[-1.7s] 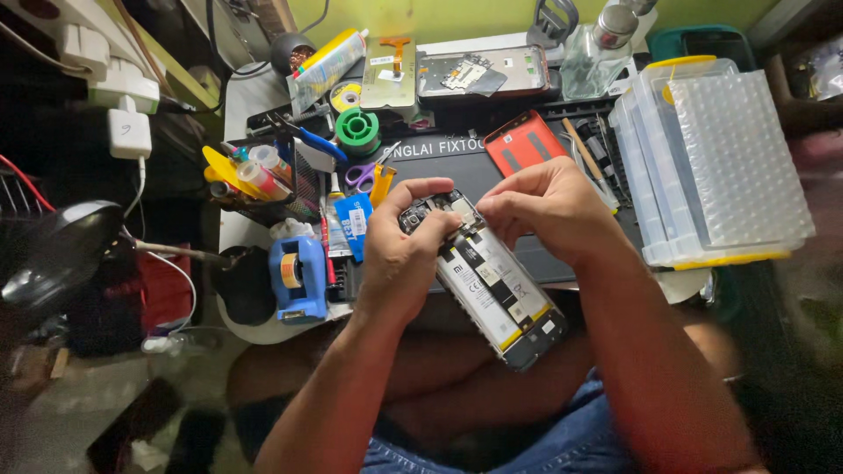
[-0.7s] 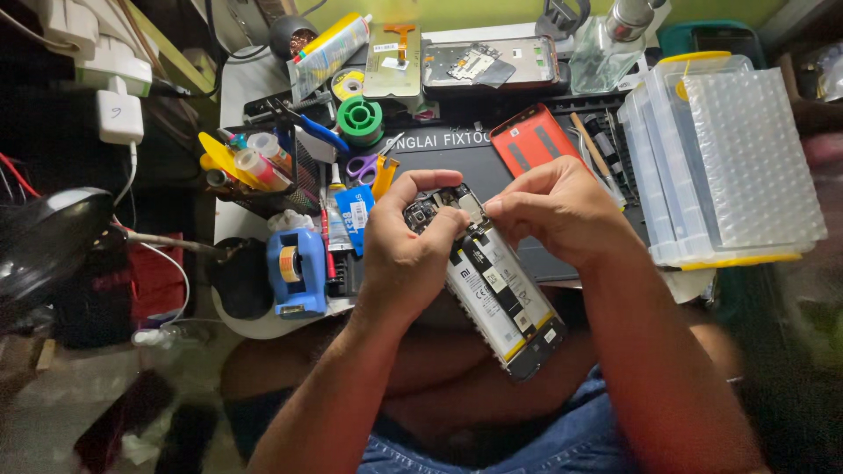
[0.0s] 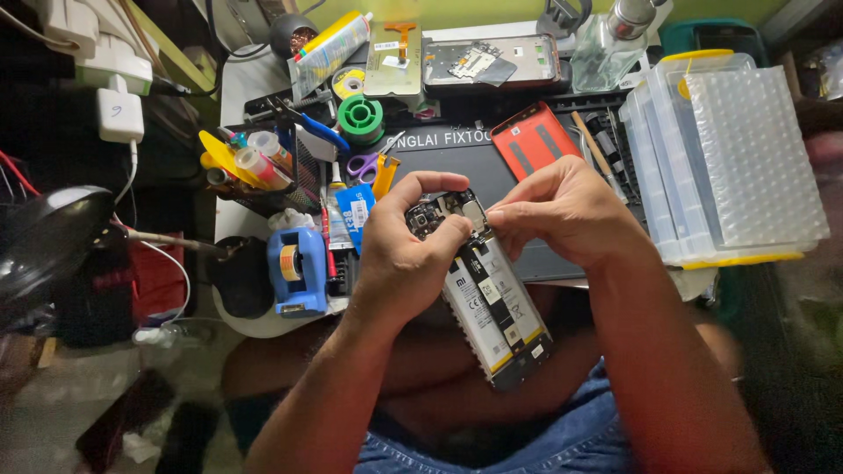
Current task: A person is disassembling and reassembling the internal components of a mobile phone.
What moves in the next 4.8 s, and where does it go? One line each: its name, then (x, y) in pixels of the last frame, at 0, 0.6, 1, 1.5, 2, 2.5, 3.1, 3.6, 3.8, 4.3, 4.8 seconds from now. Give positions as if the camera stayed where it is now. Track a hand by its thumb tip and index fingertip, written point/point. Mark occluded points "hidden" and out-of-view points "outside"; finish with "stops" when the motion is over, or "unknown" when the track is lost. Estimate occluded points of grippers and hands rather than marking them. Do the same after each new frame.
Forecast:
right hand: (494, 224)/(492, 220) (495, 237)/(489, 232) (497, 236)/(496, 240) (496, 235)/(496, 233) (495, 240)/(497, 239) (495, 242)/(501, 236) (496, 243)/(499, 239) (497, 245)/(501, 245) (496, 243)/(496, 242) (500, 228)/(496, 218) (496, 233)/(495, 223)

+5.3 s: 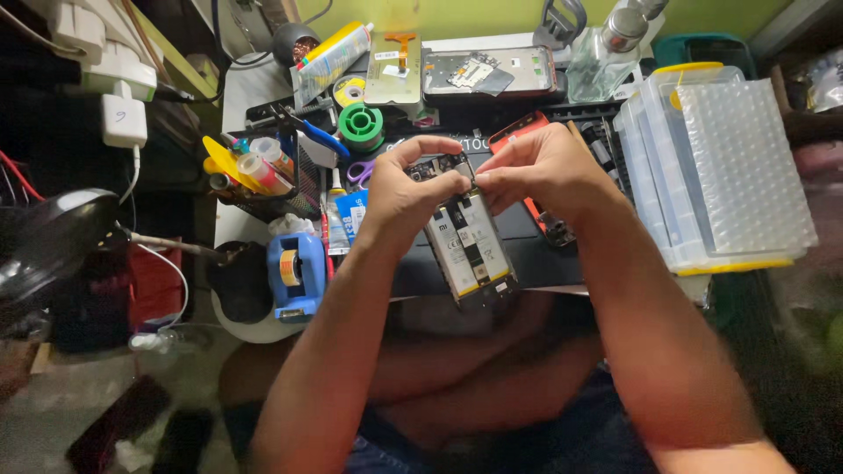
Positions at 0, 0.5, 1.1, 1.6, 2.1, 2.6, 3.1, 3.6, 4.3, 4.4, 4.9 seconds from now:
opened phone with exposed battery: (464, 230) (467, 200) (463, 213) (459, 214) (457, 217) stops
left hand: (461, 178)/(458, 143) (475, 143)/(461, 114) (467, 162)/(455, 132) (469, 161)/(455, 131) (471, 163)/(455, 133) (473, 164)/(457, 134) (470, 162)/(455, 131) (468, 158)/(451, 131) (471, 168)/(455, 137) stops
right hand: (478, 188)/(477, 180) (482, 154)/(484, 148) (477, 169)/(479, 161) (477, 170)/(479, 164) (475, 174)/(478, 168) stops

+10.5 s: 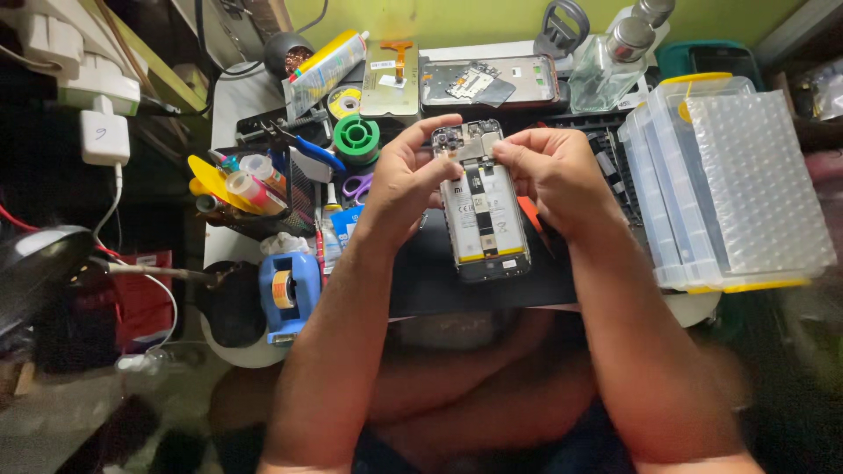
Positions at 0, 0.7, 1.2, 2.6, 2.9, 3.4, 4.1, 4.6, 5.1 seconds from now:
opened phone with exposed battery: (481, 201) (469, 212) (465, 211) (487, 206) (469, 145) (448, 95) (443, 210) (452, 230) (470, 239)
black motherboard cover: hidden hidden hidden hidden (576, 238) (576, 238) (576, 238) (561, 218) (556, 151)
left hand: (457, 169)/(457, 120) (462, 169)/(452, 130) (459, 169)/(448, 128) (451, 162)/(459, 107) (414, 127)/(397, 81) (372, 90)/(353, 55) (388, 177)/(404, 171) (389, 184)/(432, 163) (398, 185)/(449, 158)
right hand: (492, 146)/(488, 152) (477, 170)/(483, 164) (469, 169)/(477, 166) (506, 133)/(494, 154) (567, 128)/(546, 131) (458, 235)/(451, 224) (559, 197)/(579, 160) (577, 201)/(571, 197) (529, 154)/(522, 139)

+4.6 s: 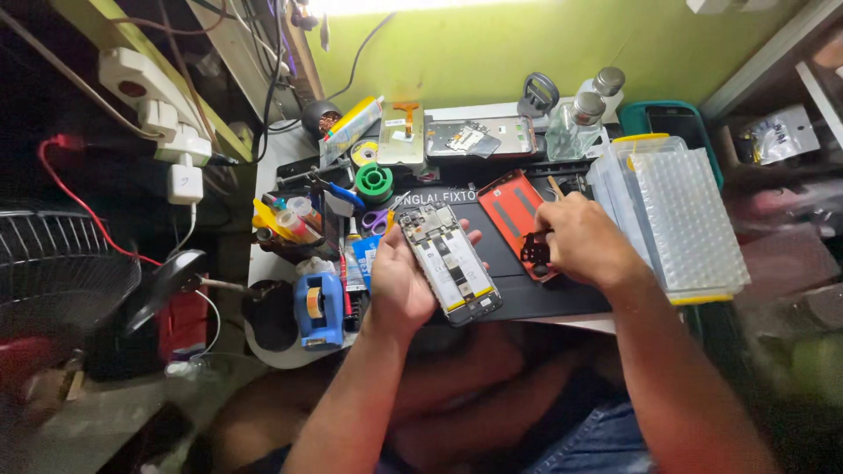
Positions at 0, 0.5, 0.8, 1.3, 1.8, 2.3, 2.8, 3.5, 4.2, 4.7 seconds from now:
opened phone with exposed battery: (449, 261) (464, 267) (459, 262) (459, 272) (461, 288) (461, 288) (461, 294) (460, 296) (464, 300) (468, 296)
black motherboard cover: (535, 252) (516, 209) (446, 215) (451, 226) (451, 246) (455, 246) (458, 251) (460, 252) stops
left hand: (401, 225)/(434, 208) (408, 226)/(447, 204) (411, 221)/(447, 199) (428, 225)/(455, 212) (424, 236)/(443, 239) (425, 230)/(451, 239) (438, 236)/(462, 248) (448, 236)/(461, 237) (456, 244)/(457, 245) (454, 248)/(456, 246)
right hand: (550, 237)/(545, 235) (504, 206)/(497, 196) (460, 240)/(449, 229) (469, 247)/(449, 239) (462, 260)/(445, 250) (476, 241)/(476, 214) (474, 228)/(470, 229) (499, 214)/(478, 227) (476, 237)/(471, 240) (475, 243)/(471, 243)

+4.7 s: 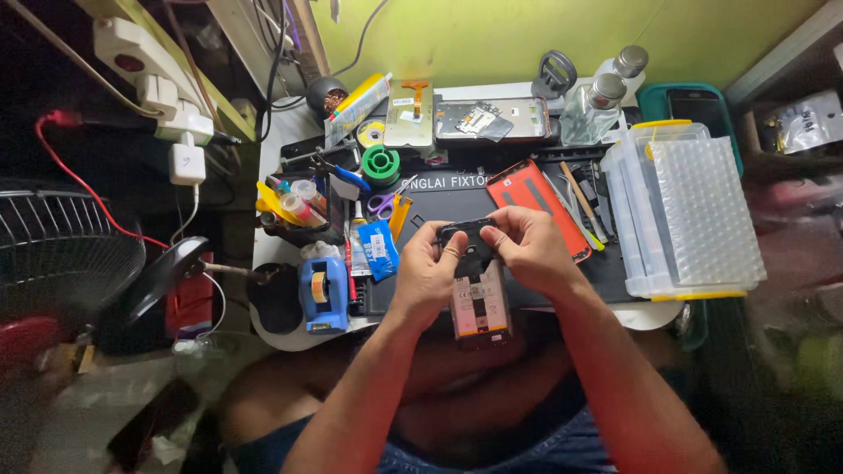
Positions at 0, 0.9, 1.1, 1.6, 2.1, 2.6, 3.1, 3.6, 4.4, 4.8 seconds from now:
black motherboard cover: (469, 245) (455, 276) (446, 282) (445, 273) (440, 278) stops
red phone back cover: (540, 211) (541, 204) (550, 199) (547, 210) (547, 210) (547, 210) (544, 209) (521, 226) (476, 209) (495, 228)
left hand: (462, 234)/(464, 231) (442, 279)/(436, 275) (435, 285)/(428, 276) (439, 279)/(429, 267) (391, 240)/(391, 225) (439, 292)/(438, 252) (441, 303)/(442, 258) (482, 284)/(495, 232) (472, 225)/(460, 211) (408, 219)/(390, 192)
right hand: (482, 229)/(478, 229) (524, 230)/(554, 180) (540, 226)/(566, 180) (471, 313)/(459, 245) (459, 309)/(456, 255) (544, 221)/(543, 197) (557, 207)/(564, 188) (528, 215)/(530, 192) (487, 251)/(495, 174) (514, 268)/(506, 189)

